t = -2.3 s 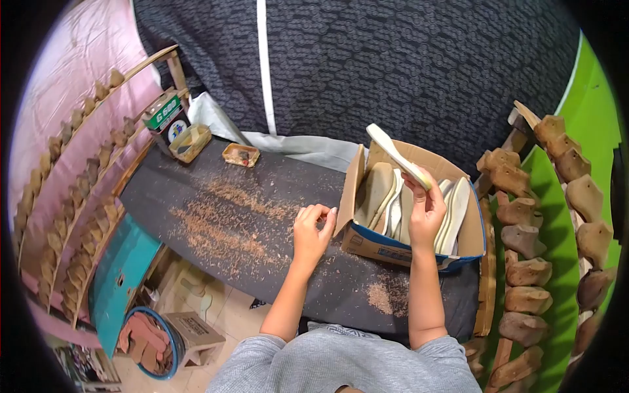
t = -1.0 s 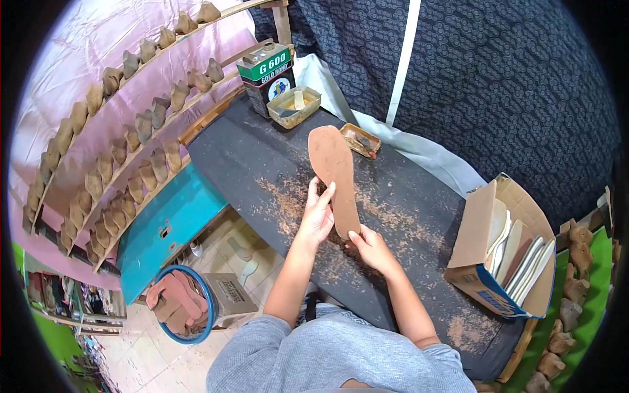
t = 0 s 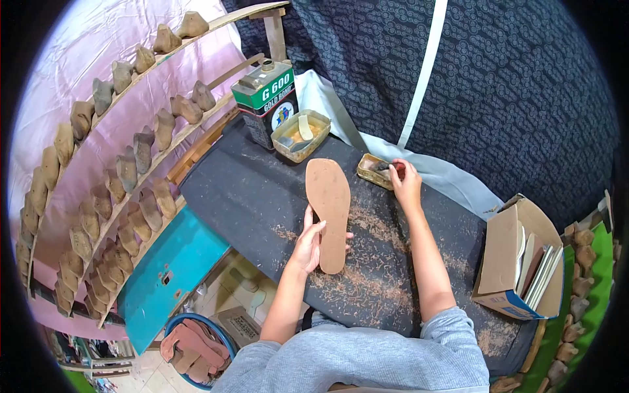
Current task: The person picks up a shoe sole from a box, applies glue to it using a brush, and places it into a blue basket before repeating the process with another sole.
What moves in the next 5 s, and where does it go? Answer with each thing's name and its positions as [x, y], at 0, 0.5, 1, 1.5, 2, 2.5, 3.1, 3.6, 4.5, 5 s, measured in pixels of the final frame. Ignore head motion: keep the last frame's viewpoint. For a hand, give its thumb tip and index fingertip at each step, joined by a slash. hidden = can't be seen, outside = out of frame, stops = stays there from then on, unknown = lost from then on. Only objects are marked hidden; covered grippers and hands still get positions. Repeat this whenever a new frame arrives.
red-handled glue brush: [390, 167] [402, 168] [403, 167] [403, 156] [345, 187] [364, 176] [349, 212] [376, 189] [377, 197] [388, 200]
left hand: [325, 223]/[316, 200] [331, 220]/[326, 200] [330, 218]/[326, 198] [319, 214]/[328, 199] [313, 217]/[310, 194] [308, 226]/[306, 200] [313, 227]/[308, 200] [318, 224]/[317, 198] [314, 226]/[313, 200] [319, 229]/[317, 204]
right hand: [393, 166]/[397, 161] [405, 160]/[410, 160] [405, 154]/[411, 156] [407, 154]/[412, 154] [344, 209]/[353, 188] [360, 200]/[372, 183] [348, 237]/[361, 217] [380, 222]/[390, 195] [380, 220]/[390, 203] [391, 222]/[403, 204]

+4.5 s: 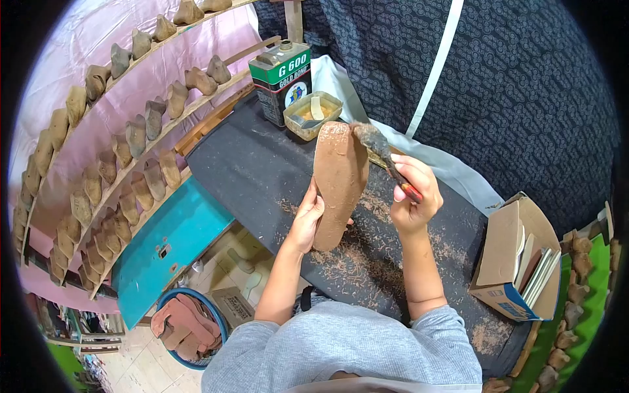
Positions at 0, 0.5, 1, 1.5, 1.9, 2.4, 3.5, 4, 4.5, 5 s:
tan shoe sole: [338, 185] [345, 189] [338, 174] [337, 170] [333, 169] [328, 161] [306, 168] [317, 170] [311, 173] [315, 169]
red-handled glue brush: [389, 162] [400, 165] [369, 179] [354, 166] [347, 169] [346, 179] [398, 147] [399, 149] [407, 149] [416, 136]
left hand: [323, 192]/[323, 169] [327, 197]/[326, 174] [325, 178]/[321, 156] [327, 174]/[321, 152] [323, 174]/[319, 152] [318, 172]/[310, 148] [296, 178]/[287, 157] [310, 181]/[301, 161] [301, 182]/[294, 163] [305, 178]/[300, 158]
right hand: [392, 180]/[402, 166] [403, 183]/[415, 167] [368, 201]/[377, 185] [349, 195]/[358, 175] [349, 203]/[354, 183] [349, 210]/[353, 190] [411, 146]/[410, 142] [409, 147]/[407, 146] [414, 144]/[414, 145] [443, 136]/[434, 133]

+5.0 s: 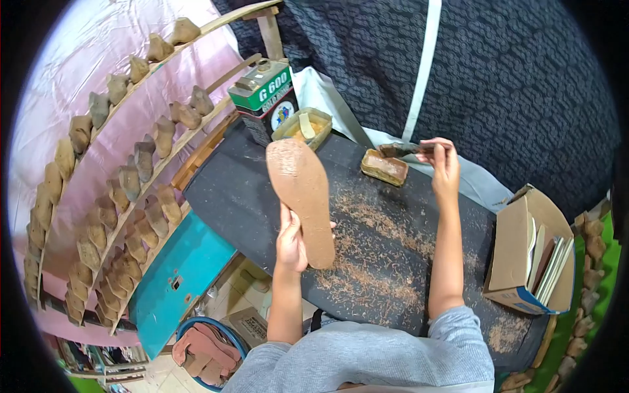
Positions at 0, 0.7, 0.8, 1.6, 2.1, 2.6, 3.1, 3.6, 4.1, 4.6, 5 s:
tan shoe sole: [307, 200] [307, 202] [311, 205] [318, 214] [304, 210] [298, 213] [304, 208] [309, 205] [308, 206] [310, 207] [316, 208]
red-handled glue brush: [410, 149] [349, 246] [353, 236] [371, 215] [360, 244] [360, 252] [366, 249] [406, 158] [384, 158] [404, 163] [405, 158]
left hand: [296, 213]/[290, 190] [292, 213]/[283, 192] [296, 219]/[291, 195] [303, 226]/[300, 197] [292, 224]/[282, 198] [290, 228]/[279, 199] [294, 222]/[288, 199] [300, 220]/[296, 198] [299, 219]/[297, 198] [300, 219]/[298, 198] [305, 220]/[302, 199]
right hand: [439, 146]/[430, 144] [357, 264]/[356, 250] [374, 260]/[369, 239] [390, 229]/[390, 223] [377, 259]/[371, 254] [377, 267]/[371, 259] [386, 264]/[380, 252] [426, 157]/[420, 154] [392, 153]/[393, 152] [411, 152]/[413, 153] [419, 150]/[419, 152]

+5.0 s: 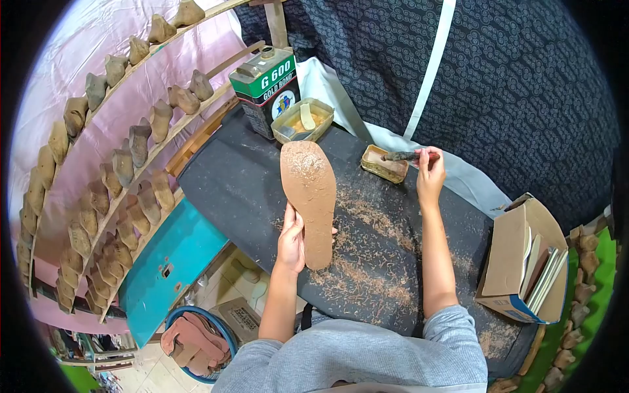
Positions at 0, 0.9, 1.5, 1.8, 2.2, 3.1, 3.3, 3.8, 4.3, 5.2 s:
tan shoe sole: [313, 202] [321, 203] [309, 203] [286, 203] [276, 200] [284, 199] [283, 196] [321, 196] [329, 202] [336, 214]
red-handled glue brush: [408, 156] [351, 222] [346, 235] [338, 260] [325, 262] [331, 264] [347, 277] [374, 255] [383, 262] [393, 228]
left hand: [302, 215]/[300, 192] [309, 219]/[305, 191] [297, 220]/[295, 194] [279, 221]/[275, 195] [269, 218]/[264, 193] [275, 215]/[271, 192] [271, 209]/[267, 185] [309, 216]/[302, 189] [318, 218]/[311, 188] [324, 226]/[320, 198]
right hand: [423, 149]/[422, 152] [349, 248]/[370, 233] [346, 262]/[367, 254] [335, 272]/[350, 266] [326, 277]/[333, 271] [332, 286]/[341, 279] [347, 295]/[355, 288] [369, 279]/[383, 280] [378, 284]/[393, 277] [391, 242]/[409, 241]

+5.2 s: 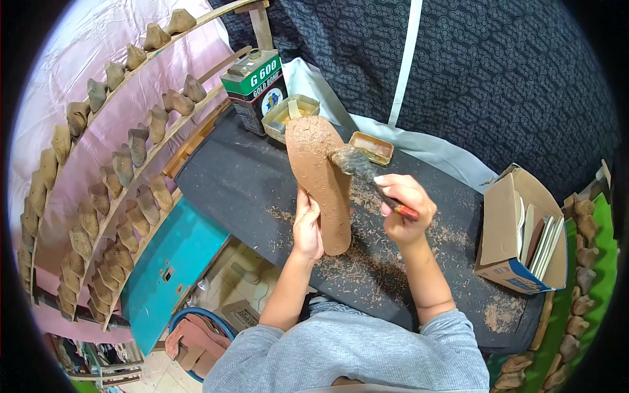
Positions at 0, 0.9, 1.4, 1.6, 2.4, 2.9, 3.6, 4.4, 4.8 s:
tan shoe sole: [324, 184] [305, 180] [300, 178] [308, 183] [377, 228] [338, 303] [220, 372] [167, 372] [160, 357]
red-handled glue brush: [375, 183] [385, 143] [392, 153] stops
left hand: [314, 195]/[309, 171] [294, 190]/[288, 171] [282, 191]/[278, 171] [290, 198]/[286, 176] [388, 281]/[355, 248] [361, 354]/[322, 337] outside outside [170, 388]/[169, 387]
right hand: [375, 195]/[389, 186] [394, 144]/[396, 139] [398, 151]/[401, 146] [400, 149]/[410, 142] [405, 248]/[397, 232] [363, 328]/[352, 311] [227, 392]/[218, 381] [161, 387]/[159, 380] [138, 355]/[139, 350]

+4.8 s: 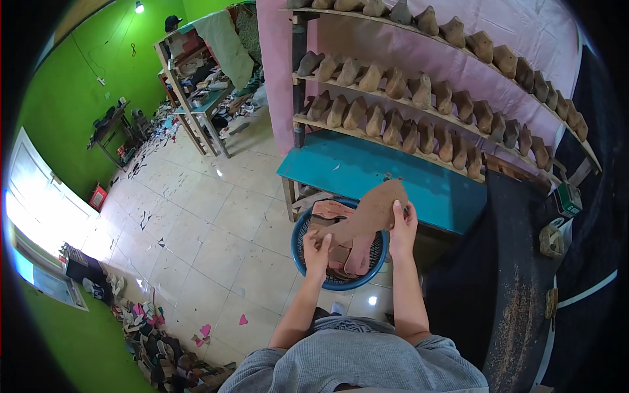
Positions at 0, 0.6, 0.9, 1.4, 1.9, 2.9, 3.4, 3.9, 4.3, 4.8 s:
tan shoe sole: [364, 216] [340, 215] [330, 210] [336, 222] [337, 240] [341, 236] [338, 239] [338, 239] [338, 239] hidden
left hand: [329, 236]/[318, 230] [302, 204]/[296, 205] [303, 194]/[293, 188] [320, 195]/[311, 186] [334, 215]/[333, 202] [335, 211]/[336, 203] [335, 216]/[334, 213] [414, 367]/[416, 363] outside outside
right hand: [398, 202]/[397, 200] [369, 213]/[376, 207] [364, 211]/[364, 212] [348, 236]/[362, 231] [325, 260]/[349, 256] [330, 253]/[348, 255] [368, 283]/[372, 282] outside outside unknown

